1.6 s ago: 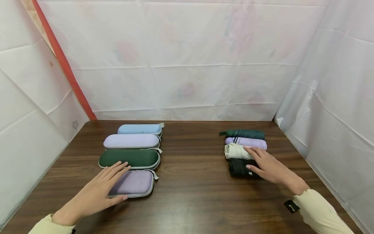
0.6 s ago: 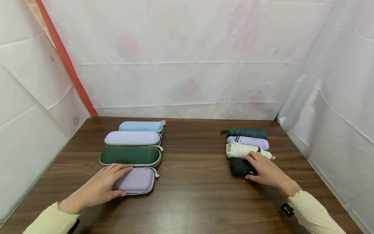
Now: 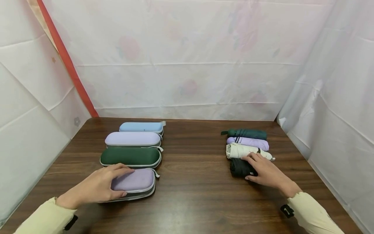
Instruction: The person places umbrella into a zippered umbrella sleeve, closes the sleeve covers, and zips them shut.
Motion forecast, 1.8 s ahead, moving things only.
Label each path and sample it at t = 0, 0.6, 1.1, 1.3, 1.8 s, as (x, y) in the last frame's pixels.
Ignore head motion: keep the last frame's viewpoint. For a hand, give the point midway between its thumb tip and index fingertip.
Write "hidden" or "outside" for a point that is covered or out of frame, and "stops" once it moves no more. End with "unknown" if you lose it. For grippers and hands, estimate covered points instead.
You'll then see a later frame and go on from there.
mauve rectangular zippered case: (129, 183) (137, 183) (160, 176) (173, 170) (189, 163)
left hand: (125, 183) (137, 176) (159, 168) (172, 161) (189, 153)

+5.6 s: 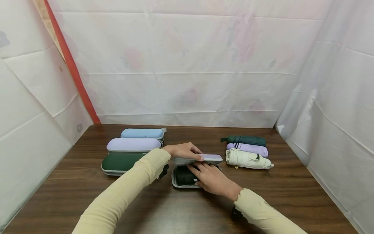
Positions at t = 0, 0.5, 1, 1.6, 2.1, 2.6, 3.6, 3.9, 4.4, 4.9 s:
left hand: (199, 158) (198, 159) (198, 161) (198, 170) (198, 175) (195, 169) (182, 165) (181, 165) (173, 163) (165, 167)
right hand: (186, 176) (189, 176) (208, 168) (202, 169) (202, 174) (202, 176) (196, 178) (196, 178) (197, 177) (198, 177)

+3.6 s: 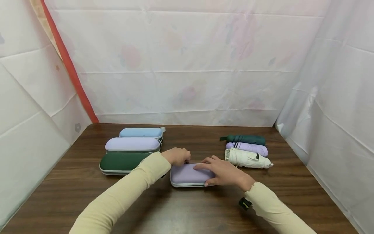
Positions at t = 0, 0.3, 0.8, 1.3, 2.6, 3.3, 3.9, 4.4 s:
left hand: (181, 165) (180, 164) (172, 163) (164, 167) (168, 175) (176, 177) (178, 180) (178, 179)
right hand: (195, 177) (195, 178) (196, 177) (197, 176) (194, 175) (191, 175) (194, 169) (188, 172)

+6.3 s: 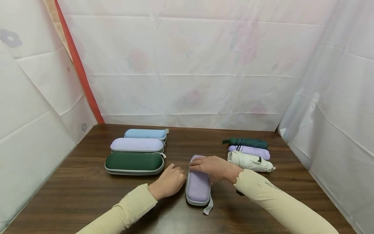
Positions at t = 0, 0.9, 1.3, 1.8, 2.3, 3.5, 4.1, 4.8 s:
left hand: (178, 182) (173, 183) (168, 181) (162, 182) (161, 185) (172, 192) (172, 182) (181, 177)
right hand: (195, 178) (194, 179) (193, 178) (195, 178) (196, 179) (197, 181) (200, 178) (209, 178)

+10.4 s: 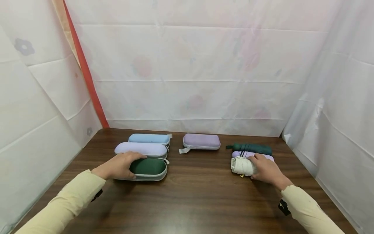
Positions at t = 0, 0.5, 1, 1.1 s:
dark green zippered case: (138, 168) (140, 169) (157, 170) (163, 170)
left hand: (135, 167) (137, 167) (156, 165) (161, 165)

